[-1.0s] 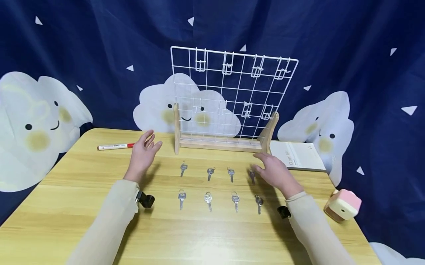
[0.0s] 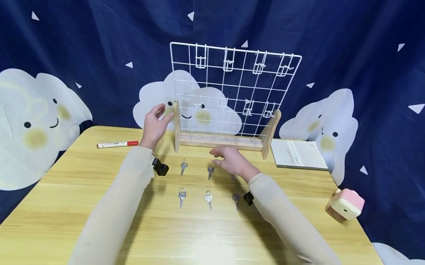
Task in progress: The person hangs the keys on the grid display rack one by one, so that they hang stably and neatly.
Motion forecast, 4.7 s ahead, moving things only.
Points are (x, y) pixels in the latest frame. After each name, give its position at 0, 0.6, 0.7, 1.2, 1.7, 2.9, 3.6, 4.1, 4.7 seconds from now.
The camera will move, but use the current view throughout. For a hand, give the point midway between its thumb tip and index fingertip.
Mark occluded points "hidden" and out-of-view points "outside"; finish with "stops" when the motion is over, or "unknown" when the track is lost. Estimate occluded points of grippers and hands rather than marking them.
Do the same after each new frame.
silver key with ring: (183, 167) (183, 167) (183, 167) (183, 167) (183, 168) (189, 155) (190, 142) (193, 123) (199, 102)
left hand: (167, 108) (173, 107) stops
right hand: (210, 157) (197, 157) (195, 158) (185, 160) (181, 161) (187, 152) (189, 136) (192, 115) (199, 92)

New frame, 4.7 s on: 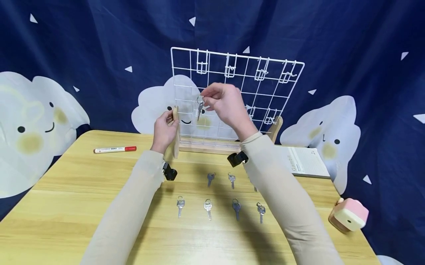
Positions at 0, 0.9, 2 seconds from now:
silver key with ring: (200, 107) (203, 80) (201, 78)
right hand: (200, 97) (203, 66) (207, 69)

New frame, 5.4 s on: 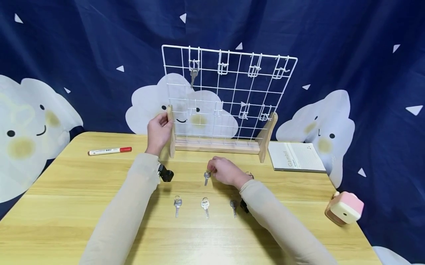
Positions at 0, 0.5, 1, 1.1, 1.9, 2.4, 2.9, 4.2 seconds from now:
silver key with ring: (207, 177) (207, 177) (209, 172) (209, 172) (212, 157) (214, 146) (217, 130) (224, 94)
right hand: (210, 173) (208, 173) (208, 167) (209, 166) (212, 153) (213, 140) (218, 124) (229, 83)

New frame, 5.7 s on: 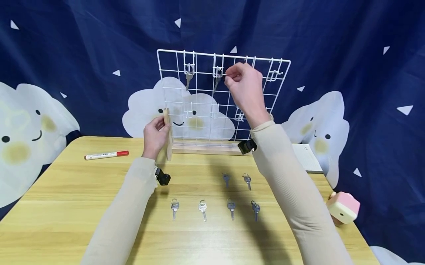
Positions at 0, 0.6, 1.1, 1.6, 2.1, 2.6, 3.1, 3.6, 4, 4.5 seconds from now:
silver key with ring: (226, 180) (226, 180) (226, 180) (226, 180) (225, 179) (225, 179) (232, 166) (238, 158) (241, 151) (244, 136)
right hand: (225, 76) (229, 128) (230, 157) (226, 172) (224, 174) (223, 175) (231, 164) (239, 155) (243, 145) (245, 129)

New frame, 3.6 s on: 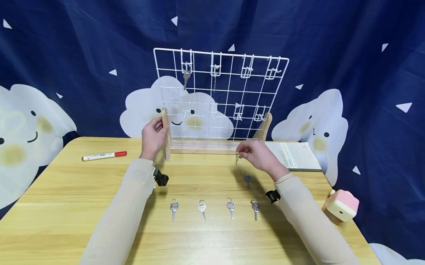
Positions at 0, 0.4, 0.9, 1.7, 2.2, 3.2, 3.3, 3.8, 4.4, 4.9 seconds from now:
silver key with ring: (237, 158) (240, 150) (243, 136) (244, 105) (247, 87) (247, 82) stops
right hand: (237, 154) (241, 144) (244, 129) (250, 95) (254, 74) (254, 68) (254, 69) (256, 74) (247, 127) (246, 159)

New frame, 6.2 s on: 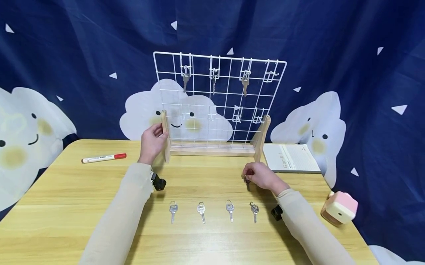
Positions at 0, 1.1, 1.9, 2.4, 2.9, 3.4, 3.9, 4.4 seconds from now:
silver key with ring: (248, 182) (257, 159) (264, 138) (270, 118) (274, 101) (275, 90) (274, 88) (270, 86)
right hand: (245, 177) (258, 155) (268, 130) (276, 109) (280, 90) (284, 74) (281, 73) (278, 88)

